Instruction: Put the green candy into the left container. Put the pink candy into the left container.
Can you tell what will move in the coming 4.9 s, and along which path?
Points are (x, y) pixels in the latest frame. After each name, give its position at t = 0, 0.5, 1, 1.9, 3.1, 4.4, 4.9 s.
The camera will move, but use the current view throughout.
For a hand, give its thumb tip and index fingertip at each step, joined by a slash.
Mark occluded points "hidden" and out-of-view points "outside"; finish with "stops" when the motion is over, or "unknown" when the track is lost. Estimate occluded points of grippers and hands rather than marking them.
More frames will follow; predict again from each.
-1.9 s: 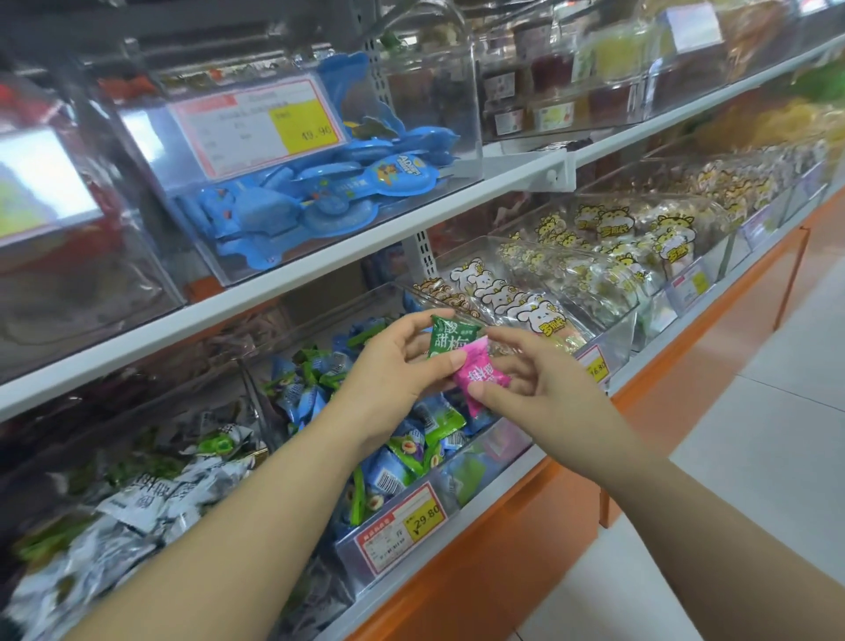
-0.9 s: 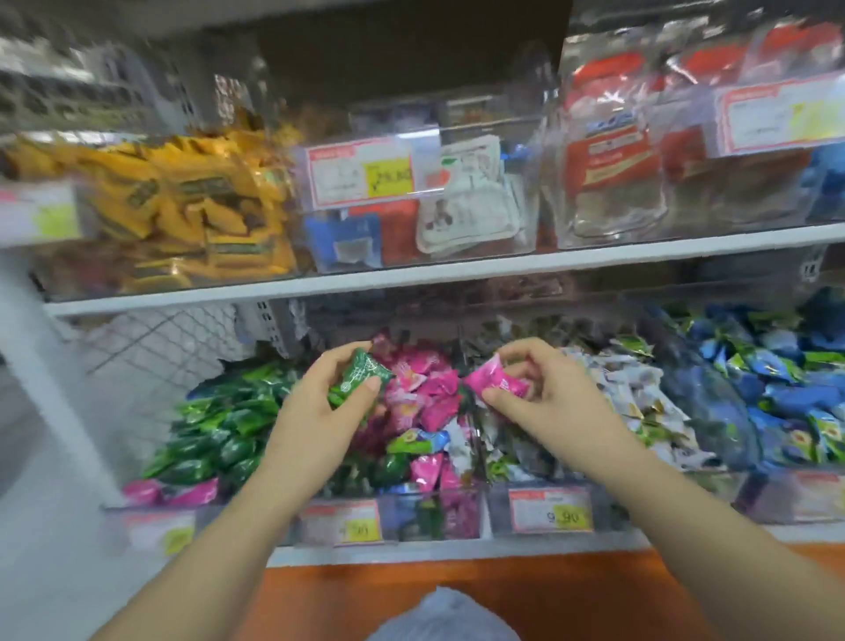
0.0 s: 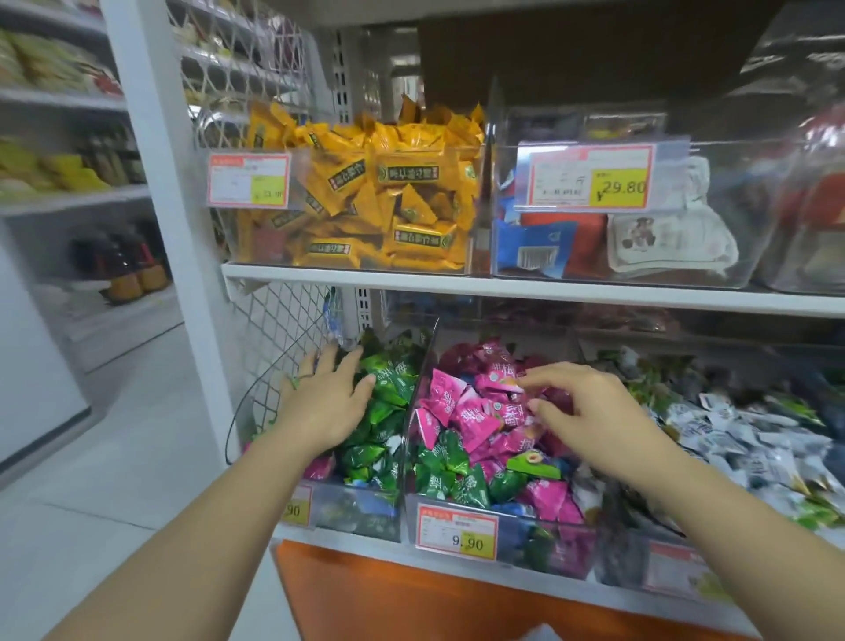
pink wrapped candy: hidden hidden hidden outside outside outside (681, 432)
left hand: (371, 370)/(357, 342) (701, 415)/(714, 405) outside outside outside outside (701, 444)/(747, 416)
right hand: (527, 395)/(506, 380) outside/(836, 447) outside outside outside outside (739, 476)/(701, 449)

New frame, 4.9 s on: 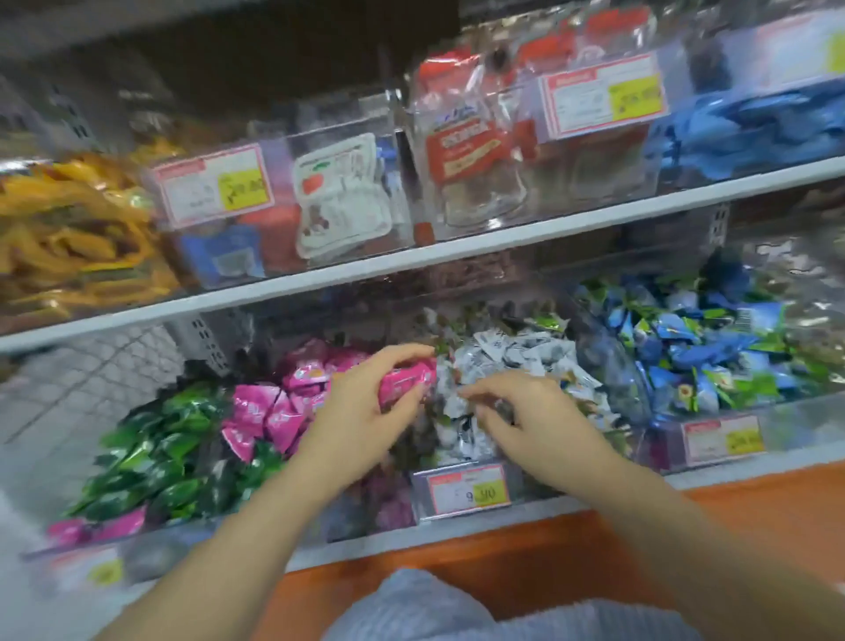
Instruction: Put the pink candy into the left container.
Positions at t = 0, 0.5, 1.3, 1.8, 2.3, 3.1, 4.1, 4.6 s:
pink wrapped candy: (407, 381) (303, 373) hidden hidden hidden hidden hidden hidden
left hand: (429, 385)/(441, 353) (294, 383)/(280, 350) (446, 354)/(446, 329) (634, 348)/(635, 333) (634, 342)/(637, 329) (633, 348)/(639, 335) (635, 349)/(640, 336) (623, 356)/(636, 342)
right hand: (474, 400)/(450, 386) (363, 423)/(353, 396) (506, 389)/(489, 374) (677, 405)/(652, 382) (707, 352)/(680, 335) (674, 402)/(646, 370) (682, 462)/(669, 432) (669, 449)/(656, 421)

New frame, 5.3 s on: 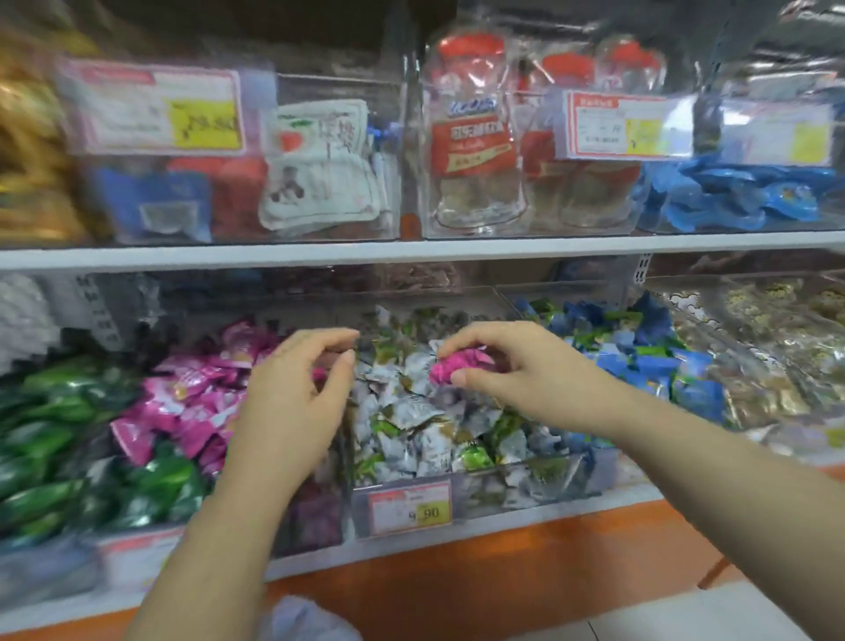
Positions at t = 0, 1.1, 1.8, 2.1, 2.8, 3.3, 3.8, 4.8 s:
left hand: (347, 353)/(364, 335) (513, 354)/(520, 336) (576, 382)/(591, 367) (575, 383)/(592, 366) (575, 389)/(589, 366) (573, 391)/(588, 366) (578, 391)/(591, 364) (436, 310)/(451, 295)
right hand: (444, 372)/(430, 356) (597, 368)/(578, 357) (573, 430)/(549, 394) (576, 429)/(561, 410) (609, 425)/(587, 406) (591, 489)/(586, 453) (590, 482)/(585, 454) (488, 342)/(459, 313)

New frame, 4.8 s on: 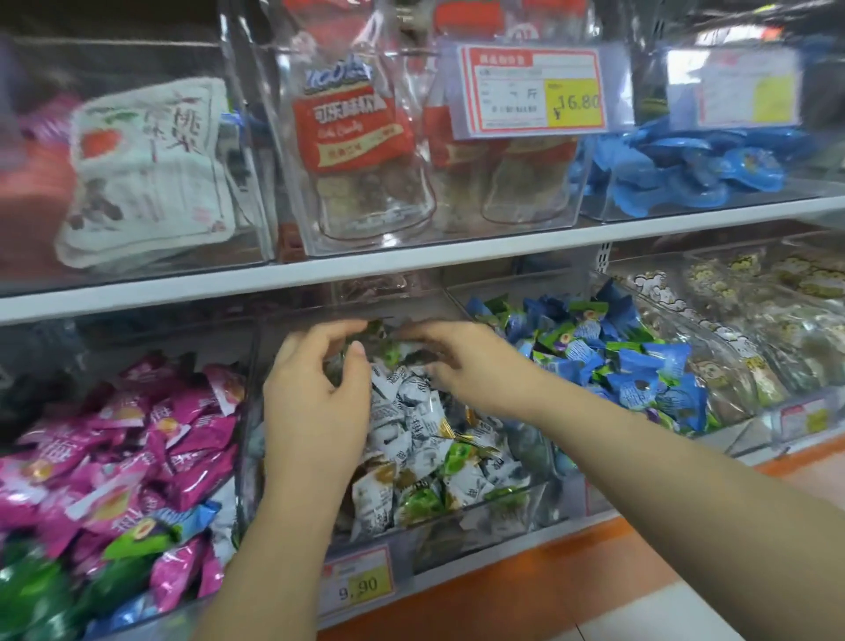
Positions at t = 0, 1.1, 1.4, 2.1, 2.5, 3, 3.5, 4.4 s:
white wrapped candy: hidden hidden (517, 404) (554, 341) (433, 345) (377, 384) hidden hidden
left hand: (354, 338)/(369, 318) (541, 375)/(536, 359) (538, 374)/(532, 363) (494, 363)/(499, 351) (366, 351)/(380, 333) (299, 349)/(324, 331) (515, 366)/(543, 363) (681, 429)/(677, 405)
right hand: (430, 363)/(395, 331) (543, 402)/(512, 380) (521, 417)/(492, 384) (538, 355)/(540, 321) (435, 353)/(416, 323) (440, 347)/(412, 330) (662, 405)/(646, 392) (750, 401)/(729, 368)

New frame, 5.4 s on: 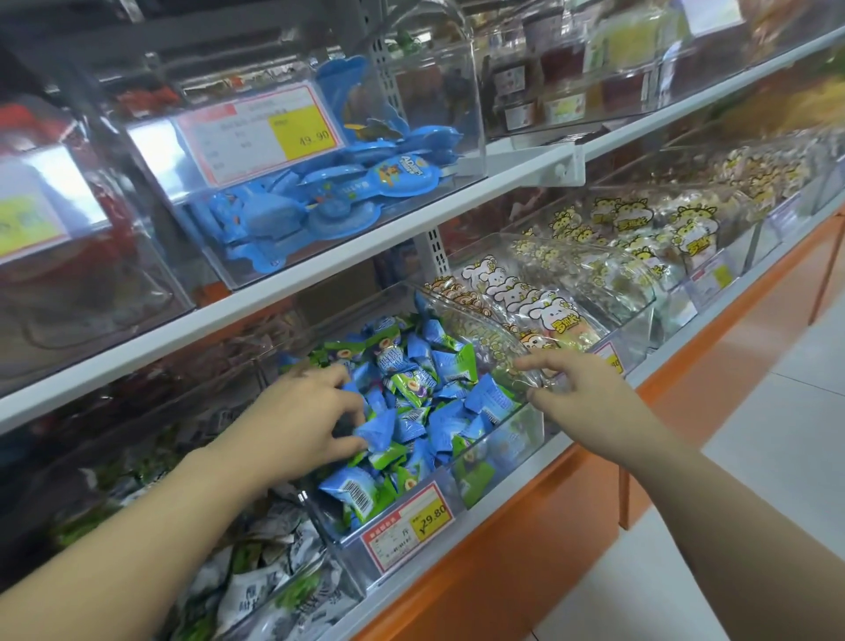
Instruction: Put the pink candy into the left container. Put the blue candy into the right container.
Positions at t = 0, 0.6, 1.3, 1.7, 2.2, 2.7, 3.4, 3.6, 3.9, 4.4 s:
pink wrapped candy: hidden hidden hidden hidden (296, 423) (296, 423) (288, 415) (230, 452) (172, 436) (169, 432)
left hand: (379, 440)/(367, 424) (378, 394)/(385, 362) (371, 442)/(395, 420) (312, 455)/(324, 426) (312, 456)/(323, 418) (308, 458)/(320, 417) (244, 434)/(241, 382) (236, 442)/(237, 405) (173, 421)/(167, 394) (170, 418)/(157, 393)
right hand: (533, 382)/(508, 357) (514, 379)/(497, 361) (409, 385)/(395, 371) (331, 403)/(328, 374) (358, 407)/(349, 404) (394, 389)/(395, 383) (294, 434)/(271, 401) (237, 474)/(217, 430) (289, 388)/(278, 367) (291, 393)/(277, 368)

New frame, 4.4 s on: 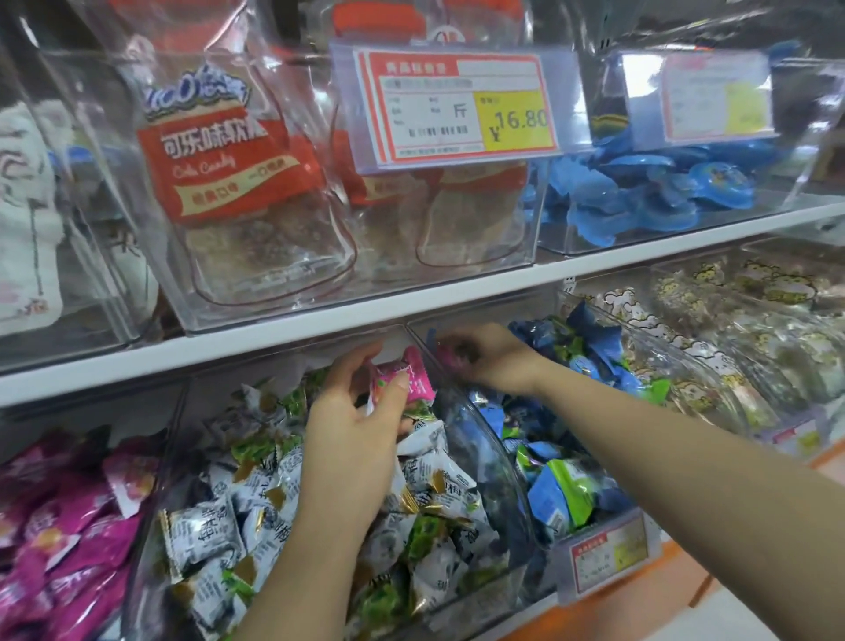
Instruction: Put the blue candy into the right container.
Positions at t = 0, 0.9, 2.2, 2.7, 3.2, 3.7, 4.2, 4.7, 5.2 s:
pink wrapped candy: (404, 379) (158, 588) hidden hidden hidden hidden hidden hidden hidden
pink wrapped candy: (453, 357) (236, 518) hidden hidden hidden hidden hidden hidden hidden
left hand: (399, 365)/(387, 335) (234, 543)/(223, 493) (61, 555)/(43, 475) (393, 450)/(390, 403) (481, 392)/(472, 370) (473, 396)/(481, 381) (473, 399)/(480, 376) (472, 397)/(485, 374) (472, 398)/(494, 377)
right hand: (444, 370)/(429, 340) (210, 597)/(202, 481) outside/(108, 538) (455, 467)/(430, 432) (538, 402)/(518, 370) (447, 390)/(420, 356) (534, 422)/(509, 416) (472, 426)/(453, 410) (507, 436)/(490, 434)

